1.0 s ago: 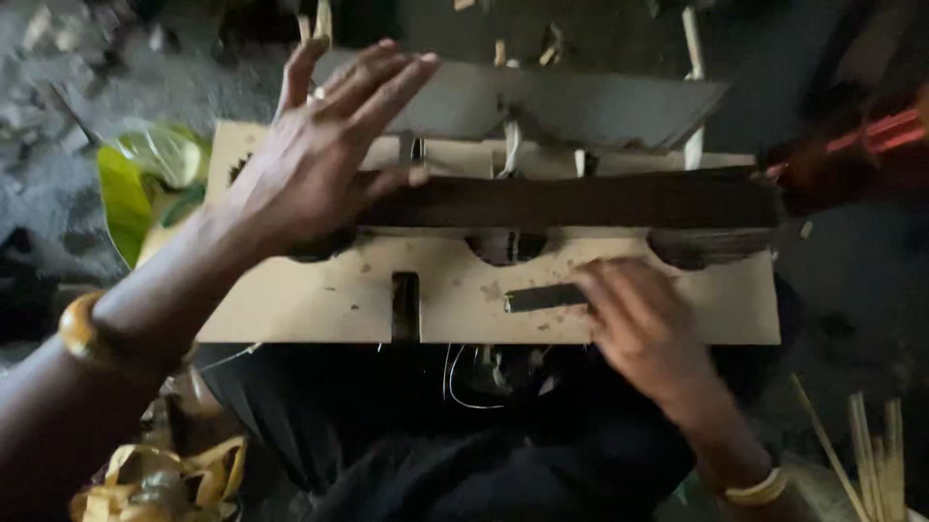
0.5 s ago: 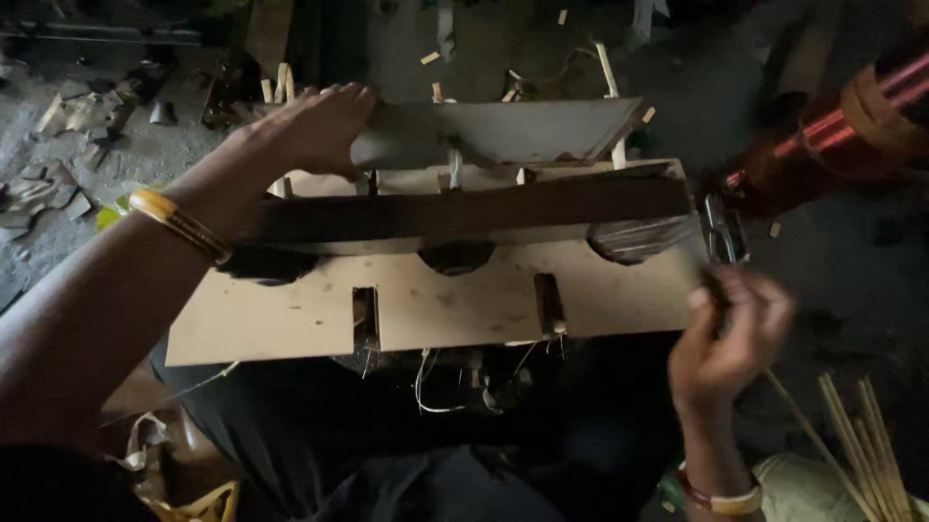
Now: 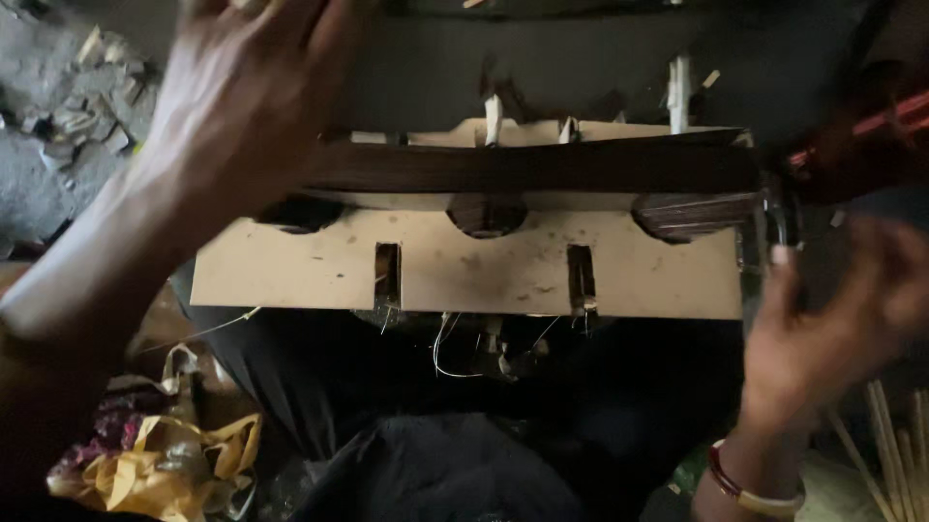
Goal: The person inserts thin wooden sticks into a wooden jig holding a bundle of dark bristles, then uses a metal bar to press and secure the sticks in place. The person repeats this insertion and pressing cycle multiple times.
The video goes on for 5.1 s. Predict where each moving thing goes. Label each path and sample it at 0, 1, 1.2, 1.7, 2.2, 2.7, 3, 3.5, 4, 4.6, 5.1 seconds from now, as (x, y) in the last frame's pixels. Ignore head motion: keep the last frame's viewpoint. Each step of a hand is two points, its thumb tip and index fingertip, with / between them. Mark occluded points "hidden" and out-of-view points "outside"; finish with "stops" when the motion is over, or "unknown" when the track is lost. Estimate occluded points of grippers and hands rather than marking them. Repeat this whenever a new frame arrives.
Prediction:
notched trapezoid metal plate: (508, 65) (471, 298) (479, 299) (473, 290) (459, 292) (513, 242) (516, 235) (527, 221) hidden hidden hidden
left hand: (367, 146)/outside (414, 369)/(416, 248) (466, 358)/(454, 267) (442, 353)/(447, 285) (400, 370)/(408, 320) (492, 269)/(498, 211) (520, 225)/(525, 195) (503, 224)/(509, 196) (482, 194)/(473, 197) (452, 185)/(469, 159) (370, 185)/(375, 126)
right hand: (765, 277)/(837, 243) (536, 344)/(558, 249) (520, 330)/(534, 261) (504, 325)/(534, 278) (735, 290)/(718, 290) (825, 201)/(806, 205) (836, 201)/(810, 199) (859, 208)/(821, 192) (789, 201)/(767, 177) (756, 204)/(759, 170) (631, 222)/(577, 194)

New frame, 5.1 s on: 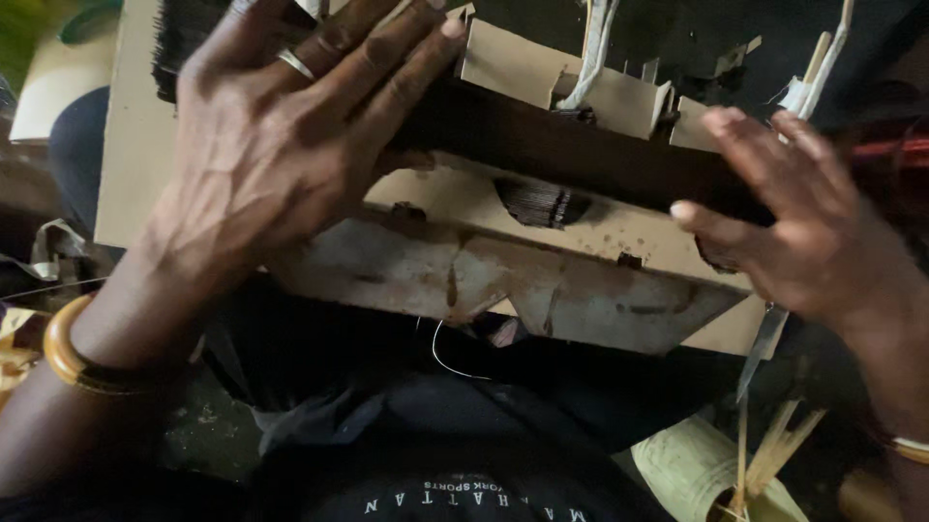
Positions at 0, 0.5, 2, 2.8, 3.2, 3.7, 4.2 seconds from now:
notched trapezoid metal plate: (493, 276) (493, 276) (522, 264) (477, 174) (500, 166) (503, 179) (493, 170)
left hand: (398, 117)/(437, 34) (374, 121)/(455, 56) (405, 292)/(435, 274) outside outside (204, 99)/(165, 89) (196, 106)/(159, 96)
right hand: (694, 242)/(672, 210) (666, 218)/(629, 204) (596, 326)/(601, 297) (594, 235)/(602, 219) (590, 212)/(598, 188) (579, 238)/(604, 211) (592, 243)/(614, 236)

